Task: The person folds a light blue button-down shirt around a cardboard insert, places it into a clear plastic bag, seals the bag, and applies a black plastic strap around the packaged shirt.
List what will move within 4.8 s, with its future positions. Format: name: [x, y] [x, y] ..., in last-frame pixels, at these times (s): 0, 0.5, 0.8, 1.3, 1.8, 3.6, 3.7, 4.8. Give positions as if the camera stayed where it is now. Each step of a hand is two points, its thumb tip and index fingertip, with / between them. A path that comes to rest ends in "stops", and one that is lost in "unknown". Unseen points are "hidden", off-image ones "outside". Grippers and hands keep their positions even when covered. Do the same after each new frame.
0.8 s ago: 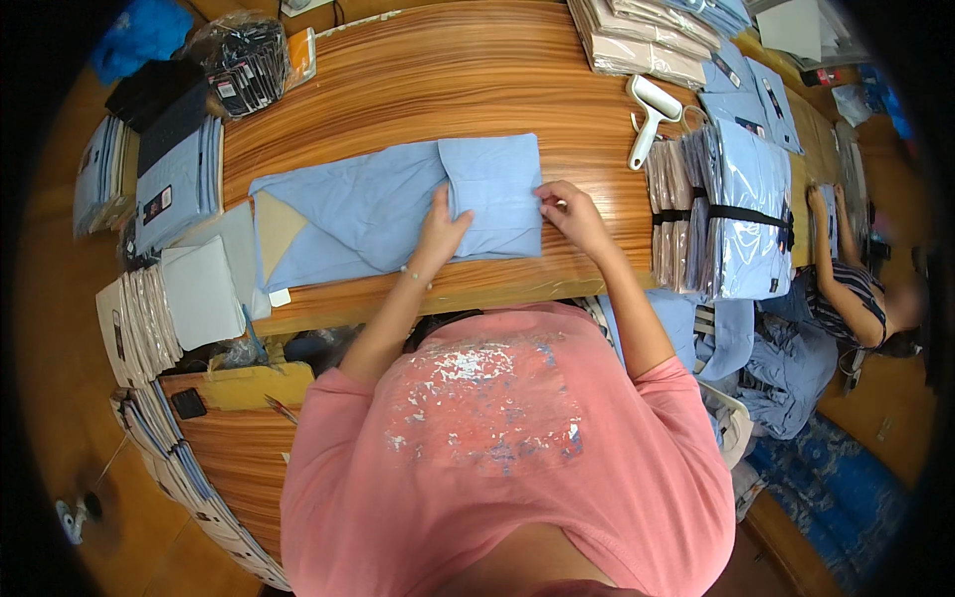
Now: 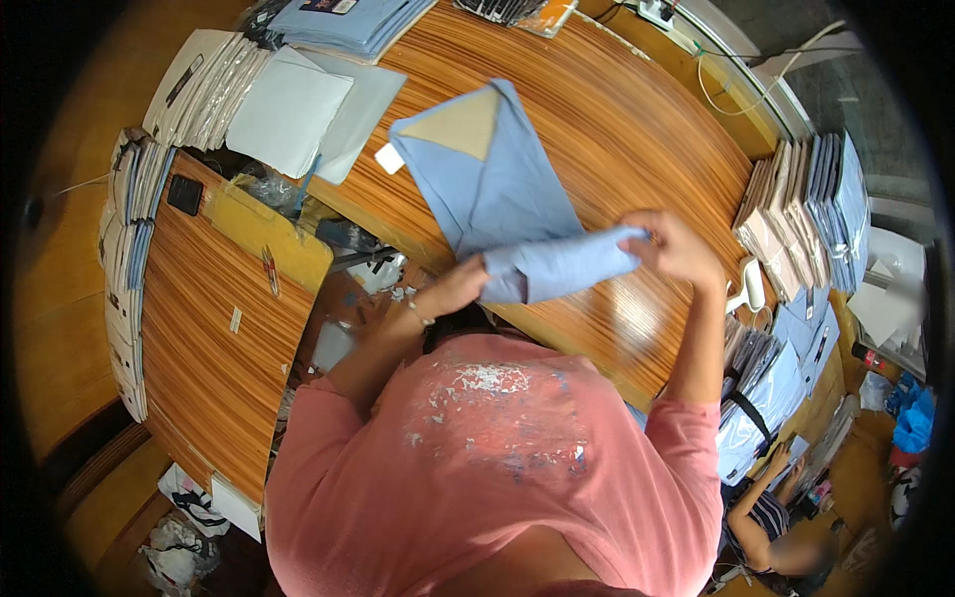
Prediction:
light blue button-down shirt: [510, 209] [503, 192] [505, 191] [505, 191] [503, 187] [577, 243] [573, 251] [555, 253]
navy and white hang tag: hidden hidden hidden hidden hidden [652, 178] [652, 178] [577, 292]
left hand: [501, 262]/[517, 255] [427, 151]/[430, 142] [432, 142]/[436, 135] [436, 139]/[437, 134] [429, 125]/[431, 125] [474, 244]/[492, 236] [467, 259]/[484, 255] [529, 291]/[532, 271]
right hand: [623, 243]/[619, 233] [541, 137]/[547, 139] [539, 129]/[541, 134] [549, 125]/[543, 123] [552, 114]/[549, 111] [614, 339]/[621, 326] [599, 350]/[605, 338] [607, 308]/[615, 287]

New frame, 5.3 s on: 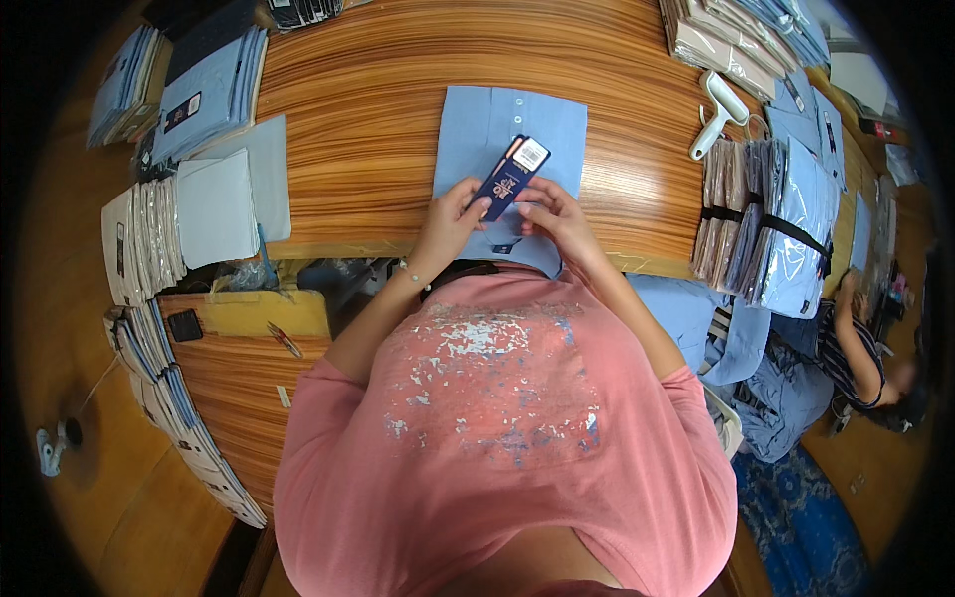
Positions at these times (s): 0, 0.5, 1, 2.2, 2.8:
navy and white hang tag: [509, 178] [546, 177] [534, 172] stops
left hand: [490, 205]/[491, 194] [490, 243]/[483, 239] [281, 198]/[274, 202] [255, 199]/[223, 192] [335, 86]/[313, 53]
right hand: [528, 201]/[526, 199] [558, 187]/[575, 154] [554, 158]/[561, 127] [467, 176]/[458, 158] [594, 249]/[595, 229]

